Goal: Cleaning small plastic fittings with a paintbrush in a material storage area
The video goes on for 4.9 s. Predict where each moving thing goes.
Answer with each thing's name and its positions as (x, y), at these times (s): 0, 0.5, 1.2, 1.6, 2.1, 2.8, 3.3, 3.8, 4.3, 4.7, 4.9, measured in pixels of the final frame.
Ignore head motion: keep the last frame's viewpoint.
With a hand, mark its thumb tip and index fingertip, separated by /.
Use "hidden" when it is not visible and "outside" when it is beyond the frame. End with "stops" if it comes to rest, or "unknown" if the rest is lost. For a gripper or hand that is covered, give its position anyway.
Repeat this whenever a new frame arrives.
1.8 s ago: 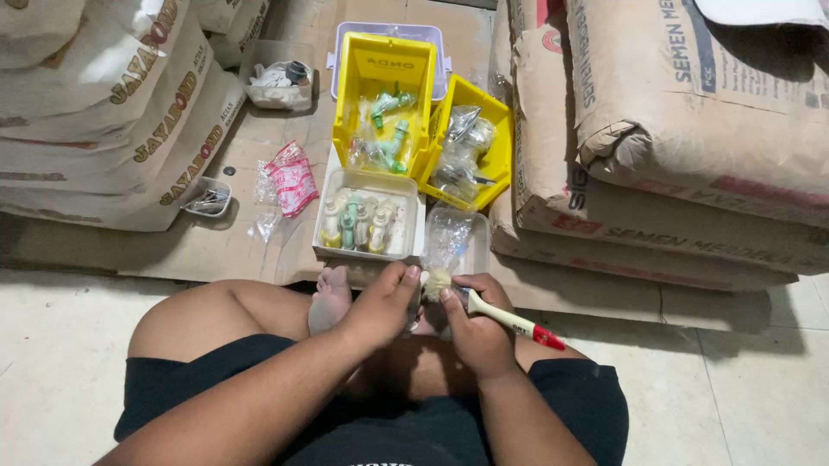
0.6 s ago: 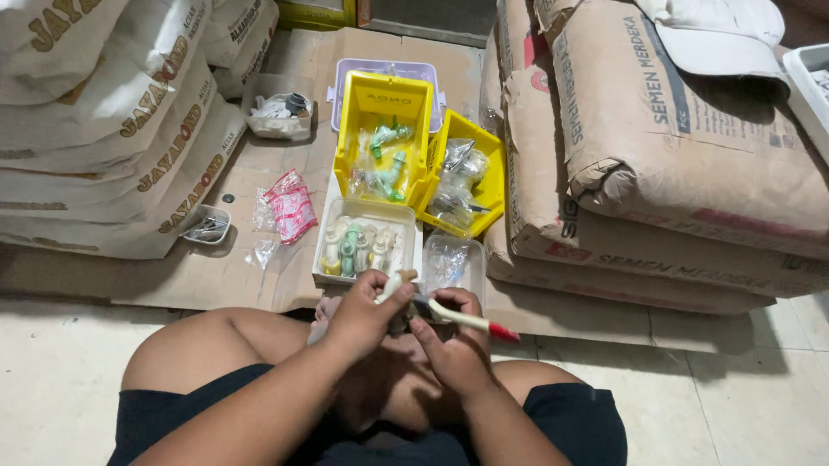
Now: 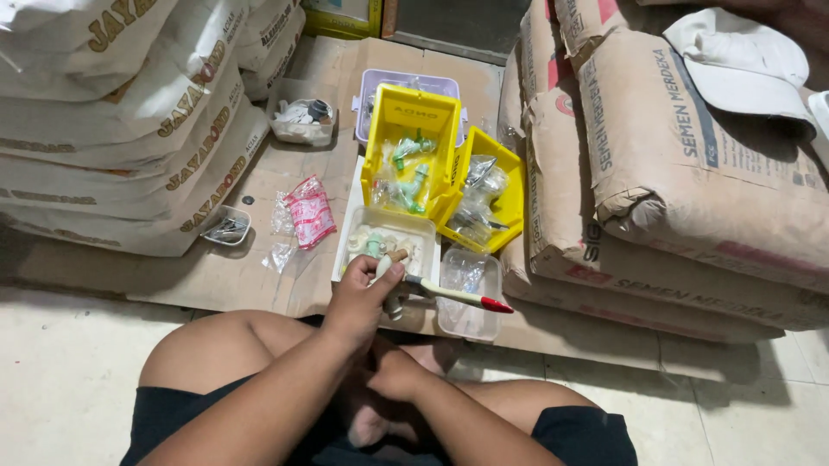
cream paintbrush with red tip: (455, 295) (460, 318) (500, 318) (510, 332) (521, 340) (520, 338) (527, 325) (523, 365) (509, 345) (529, 336) (539, 355)
white plastic tap with brown end: (387, 273) (394, 281) (417, 280) (433, 285) (451, 290) (450, 282) (448, 289) (441, 298) (442, 293) (453, 302) (452, 298)
left hand: (399, 265)/(387, 273) (410, 283)/(395, 283) (421, 285)/(420, 272) (422, 301)/(438, 272) (442, 307)/(454, 277) (443, 299)/(450, 272) (435, 306)/(448, 278) (428, 312)/(441, 292) (440, 309)/(444, 282) (442, 317)/(455, 291) (438, 315)/(455, 288)
right hand: (352, 371)/(350, 342) (437, 333)/(452, 283) (475, 299)/(481, 298) (478, 315)/(485, 315) (492, 324)/(501, 323) (491, 322)/(504, 323) (502, 304)/(513, 311) (483, 345)/(500, 349) (484, 322)/(493, 329) (512, 312)/(520, 319) (516, 329)/(527, 335)

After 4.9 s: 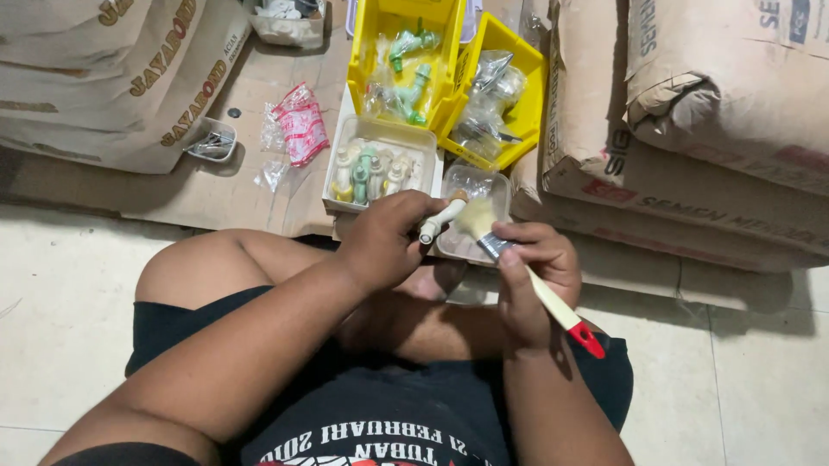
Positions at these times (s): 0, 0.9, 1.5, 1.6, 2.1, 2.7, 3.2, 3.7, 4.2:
cream paintbrush with red tip: (530, 278) (543, 258) (523, 256) (523, 263) (481, 288) (484, 286) (516, 276) (511, 258) (519, 279)
white plastic tap with brown end: (442, 217) (441, 212) (439, 205) (436, 203) (431, 209) (432, 205) (420, 183) stops
left hand: (427, 235)/(445, 205) (440, 231)/(441, 201) (442, 228)/(440, 197) (438, 224)/(437, 188) (425, 198)/(454, 181) (420, 191)/(448, 182) (393, 169)/(422, 164) (396, 167)/(420, 159) (425, 170)/(418, 149)
right hand: (506, 250)/(519, 257) (521, 226)/(530, 236) (500, 228)/(512, 238) (500, 235)/(512, 245) (449, 263)/(462, 267) (449, 266)/(464, 269) (484, 250)/(496, 258) (483, 230)/(497, 243) (493, 252)/(511, 261)

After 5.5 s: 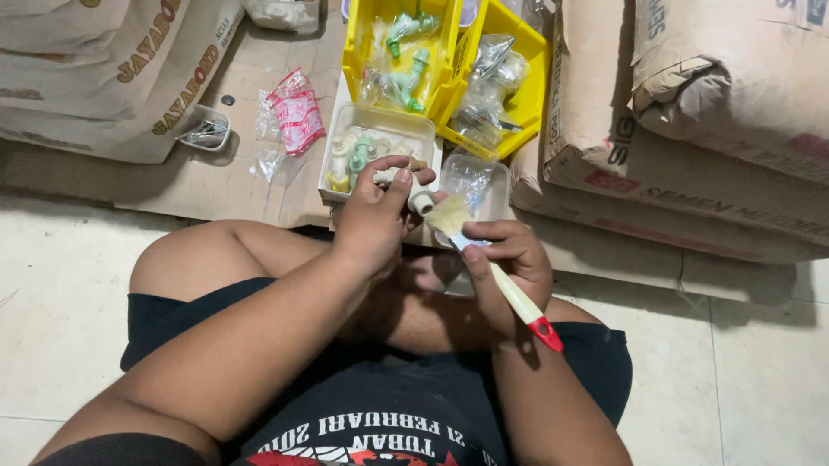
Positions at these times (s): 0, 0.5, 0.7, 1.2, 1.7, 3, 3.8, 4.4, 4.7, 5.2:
cream paintbrush with red tip: (496, 272) (488, 274) (481, 284) (484, 286) (480, 290) (492, 284) (473, 293) (465, 296) (487, 298) (477, 284)
white plastic tap with brown end: (408, 189) (415, 198) (418, 201) (421, 217) (412, 205) (416, 206) (408, 205) (407, 204) (411, 210) (396, 209)
left hand: (406, 170)/(405, 161) (405, 181)/(406, 178) (403, 187)/(407, 187) (419, 193)/(423, 192) (406, 185)/(412, 185) (408, 187)/(413, 181) (398, 182)/(403, 178) (387, 182)/(393, 180) (405, 192)/(406, 192) (396, 197)/(390, 191)
right hand: (466, 247)/(484, 259) (462, 244)/(478, 257) (454, 257)/(473, 271) (456, 258)/(474, 270) (447, 263)/(465, 275) (465, 256)/(482, 268) (439, 269)/(460, 277) (429, 272)/(449, 280) (462, 266)/(479, 277) (456, 253)/(467, 265)

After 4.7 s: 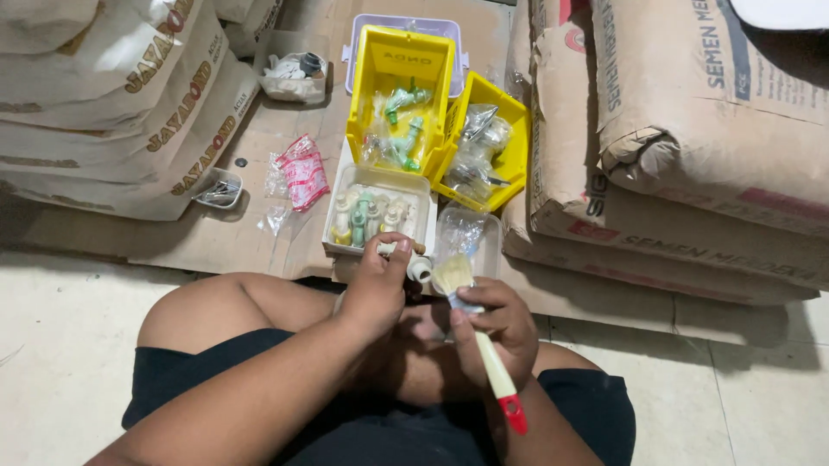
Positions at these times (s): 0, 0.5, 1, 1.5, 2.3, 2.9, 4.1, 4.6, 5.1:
cream paintbrush with red tip: (483, 342) (474, 329) (462, 337) (447, 346) (521, 303) (511, 290) (496, 290) (513, 282) (501, 289)
white plastic tap with brown end: (409, 260) (396, 260) (397, 263) (390, 257) (411, 260) (407, 244) (408, 256) (407, 259) (396, 254)
left hand: (404, 244)/(405, 244) (395, 249)/(390, 243) (406, 259)/(399, 249) (402, 253)/(392, 245) (422, 249)/(413, 237) (416, 238)/(409, 227) (414, 236)/(402, 228) (414, 243)/(403, 232) (399, 240)/(387, 233)
right hand: (458, 312)/(475, 322) (452, 300)/(463, 311) (438, 310)/(448, 316) (415, 325)/(430, 332) (489, 277)/(508, 287) (481, 273)/(500, 279) (477, 276)/(487, 284) (501, 262)/(510, 272) (467, 278)/(488, 280)

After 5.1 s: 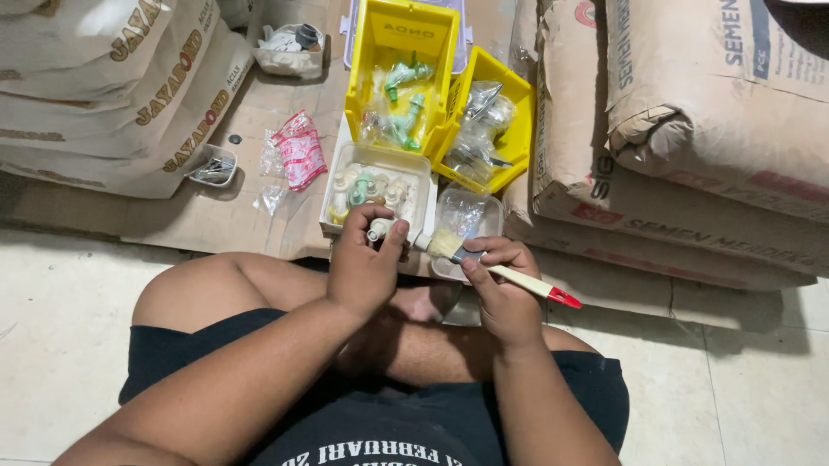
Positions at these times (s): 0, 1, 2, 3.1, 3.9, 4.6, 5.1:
cream paintbrush with red tip: (501, 271) (505, 271) (512, 270) (513, 273) (517, 279) (488, 289) (509, 276)
white plastic tap with brown end: (395, 233) (404, 244) (405, 241) (410, 239) (416, 226) stops
left hand: (399, 219)/(386, 211) (413, 229)/(400, 216) (417, 228)/(405, 216) (417, 222)/(409, 210) (429, 245)/(425, 197) (427, 255)/(428, 212) (423, 248)/(420, 213)
right hand: (467, 259)/(488, 261) (474, 260)/(495, 263) (477, 258)/(498, 260) (473, 259)/(496, 263) (479, 261)/(502, 268) (451, 275)/(473, 279) (470, 254)/(492, 264)

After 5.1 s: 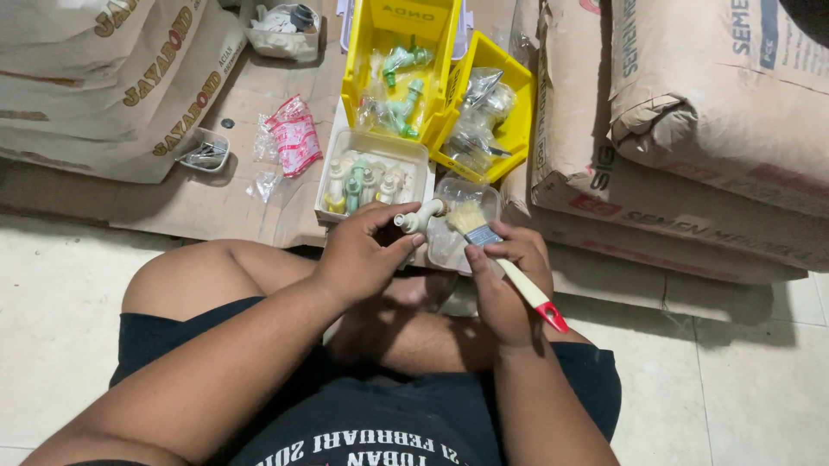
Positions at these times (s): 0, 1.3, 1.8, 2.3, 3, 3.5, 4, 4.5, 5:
white plastic tap with brown end: (418, 219) (426, 225) (425, 228) (419, 230) (413, 233) (416, 246) (415, 245) (416, 242) (409, 241)
left hand: (420, 238)/(418, 201) (423, 243)/(431, 212) (425, 245)/(429, 212) (423, 238)/(424, 210) (417, 203)/(419, 200) (425, 216)/(425, 214) (423, 220)/(423, 218) stops
right hand: (469, 244)/(490, 255) (470, 243)/(485, 250) (473, 247)/(490, 255) (466, 255)/(483, 260) (460, 260)/(477, 263) (478, 241)/(495, 246) (465, 266)/(480, 264) (474, 240)/(491, 242) (457, 261)/(475, 259)

